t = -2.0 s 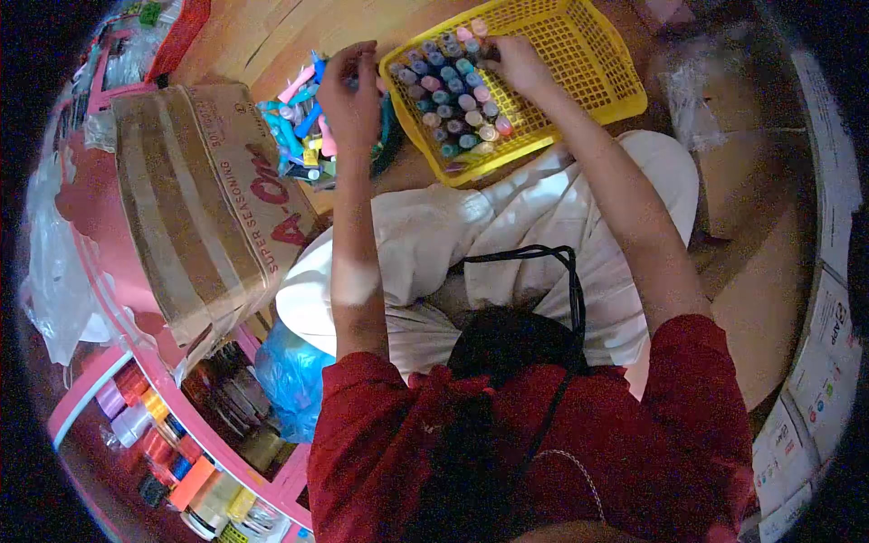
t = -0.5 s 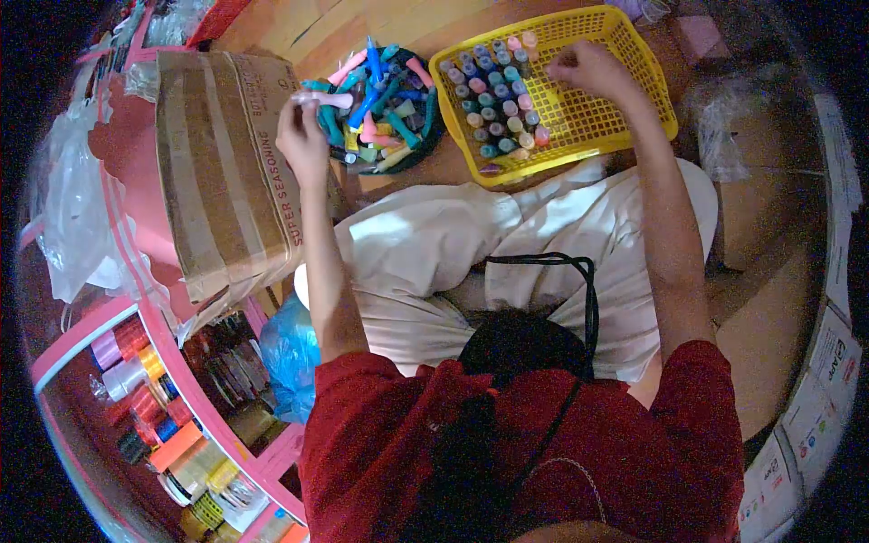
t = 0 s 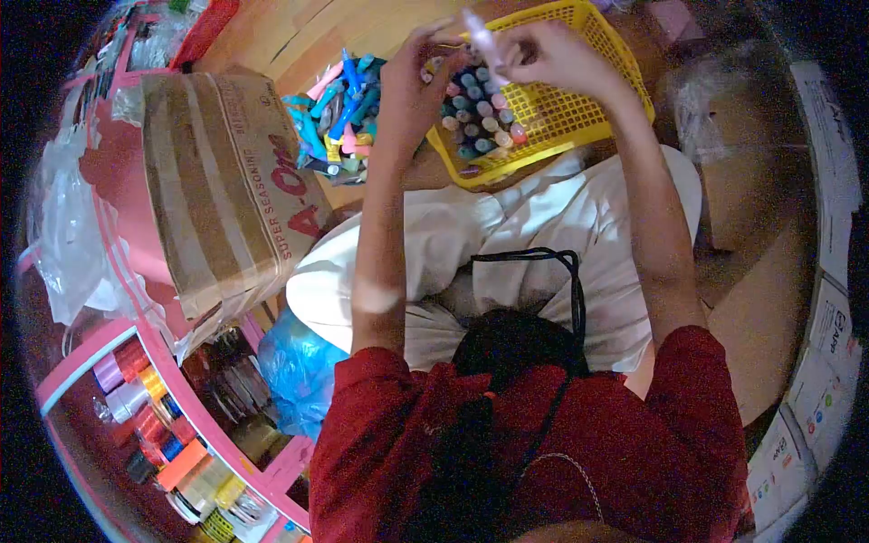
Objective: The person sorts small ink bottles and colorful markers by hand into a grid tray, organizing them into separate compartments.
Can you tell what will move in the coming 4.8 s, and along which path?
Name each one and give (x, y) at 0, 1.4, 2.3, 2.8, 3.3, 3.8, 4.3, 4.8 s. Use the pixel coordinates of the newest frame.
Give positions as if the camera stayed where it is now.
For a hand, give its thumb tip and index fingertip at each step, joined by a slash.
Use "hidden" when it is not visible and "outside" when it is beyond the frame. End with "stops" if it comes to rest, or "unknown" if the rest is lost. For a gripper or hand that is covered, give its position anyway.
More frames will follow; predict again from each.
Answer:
lavender pen: (485, 45) (502, 70) stops
teal pen: hidden hidden hidden (379, 101) (456, 55) (516, 78) stops
left hand: (464, 57)/(455, 40) (360, 112)/(356, 103) (379, 95)/(382, 89) (398, 103)/(390, 97) (456, 72)/(448, 51) (404, 93)/(426, 75) (386, 108)/(400, 99) (373, 146)/(380, 128)
right hand: (504, 74)/(498, 56) (518, 87)/(518, 67) (537, 84)/(543, 70) (534, 79)/(540, 71) (478, 80)/(469, 58) (523, 94)/(522, 76) (519, 97)/(521, 82) (520, 102)/(523, 84)

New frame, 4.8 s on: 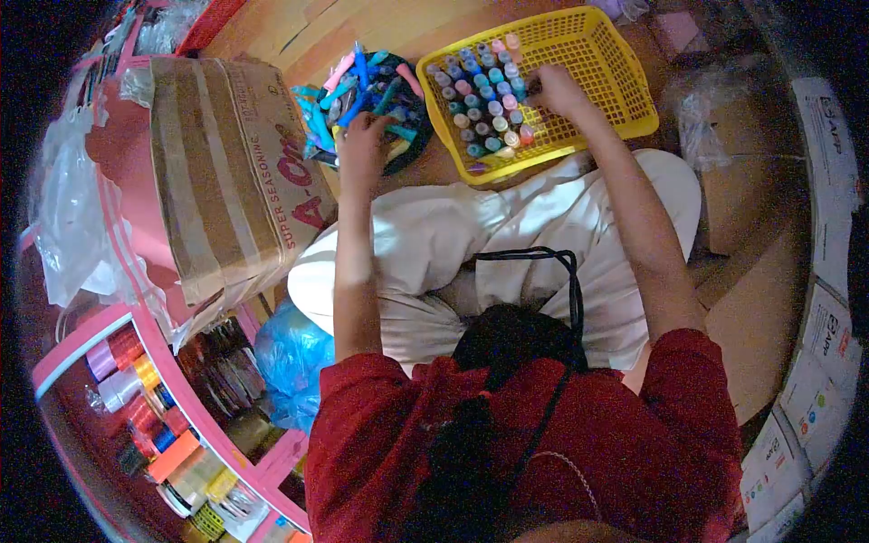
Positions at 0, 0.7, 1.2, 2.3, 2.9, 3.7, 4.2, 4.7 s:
teal pen: hidden (409, 104) (523, 91) (525, 98) stops
teal pen: hidden hidden hidden hidden hidden (470, 106) (558, 99) (538, 113)
left hand: (383, 139)/(391, 122) (404, 130)/(388, 126) (509, 115)/(508, 104) (468, 128)/(469, 117) (378, 126)/(370, 119) (464, 130)/(455, 114) (486, 123)/(488, 112) (477, 128)/(481, 118)
right hand: (528, 104)/(532, 87) (533, 97)/(529, 84) (528, 109)/(530, 101) (531, 111)/(535, 97) (534, 116)/(538, 95) (512, 116)/(508, 106) (549, 109)/(567, 94) (542, 126)/(546, 108)

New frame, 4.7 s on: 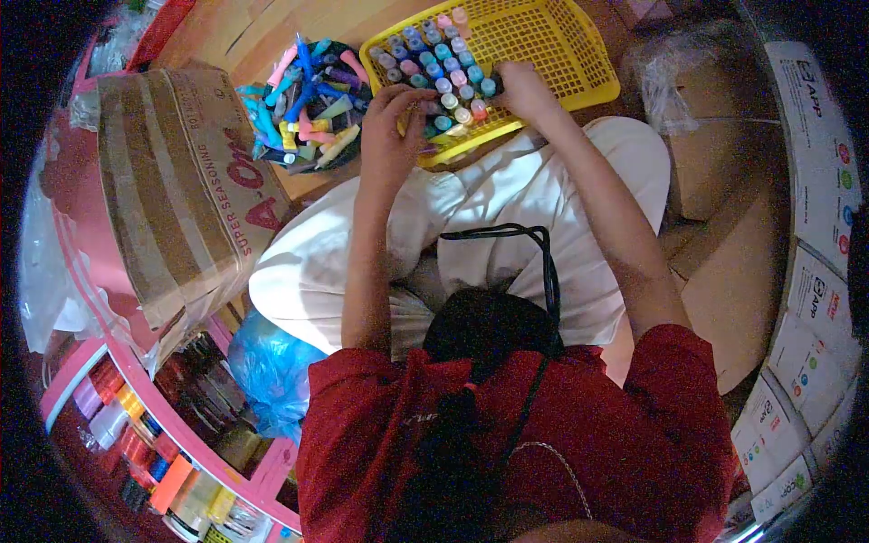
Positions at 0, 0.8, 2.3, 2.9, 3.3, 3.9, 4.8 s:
pink pen: hidden hidden (473, 74) (496, 93) (500, 97) stops
bright blue pen: (300, 102) (300, 102) (300, 102) (300, 102) (300, 102) (300, 102) (344, 96)
left hand: (424, 107)/(428, 96) (323, 108)/(324, 98) (480, 88)/(472, 61) (443, 124)/(445, 115) (449, 138)/(452, 125) (415, 141)/(415, 128) (301, 114)/(294, 106)
right hand: (495, 100)/(499, 81) (505, 94)/(505, 74) (486, 93)/(479, 67) (499, 111)/(504, 97) (496, 113)/(500, 91) (496, 114)/(501, 83) (536, 98)/(538, 89)

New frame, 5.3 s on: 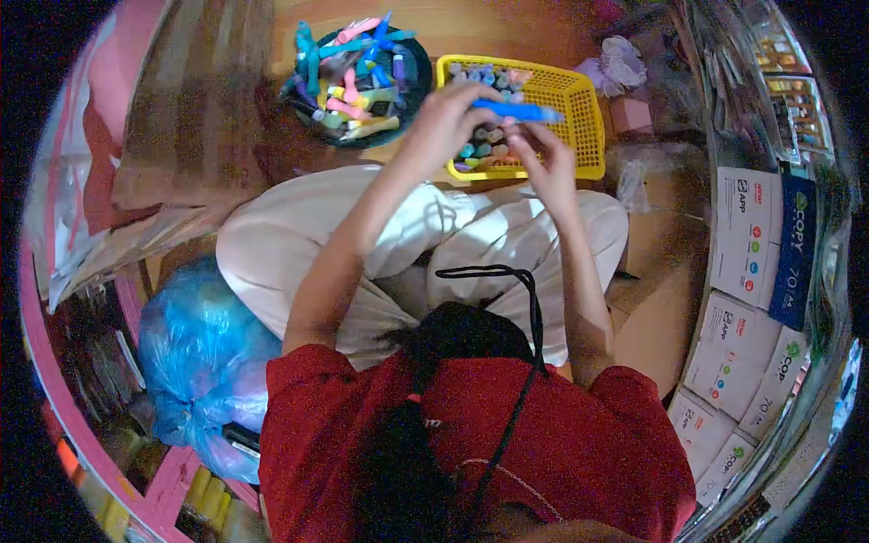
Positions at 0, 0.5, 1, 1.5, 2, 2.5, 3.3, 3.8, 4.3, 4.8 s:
bright blue pen: (517, 110) (554, 86) (531, 94) (529, 91) stops
bright blue pen: (379, 37) (379, 37) (379, 37) (379, 37) (379, 37) (384, 28) (404, 47) stops
left hand: (490, 113)/(498, 95) (467, 93)/(474, 83) (446, 90)/(453, 85) (439, 87)/(448, 82) (385, 101)/(382, 80) (390, 50)/(390, 44) (399, 52)/(408, 43) (382, 84)/(394, 69) (359, 33)/(362, 26) (358, 7)/outside
right hand: (515, 138)/(514, 126) (543, 94)/(548, 95) (520, 103)/(525, 96) (517, 105)/(523, 97) (533, 105)/(537, 94) (536, 105)/(540, 96) (545, 99)/(545, 93) (544, 98)/(543, 92) (545, 101)/(543, 97) (565, 89)/(561, 81)

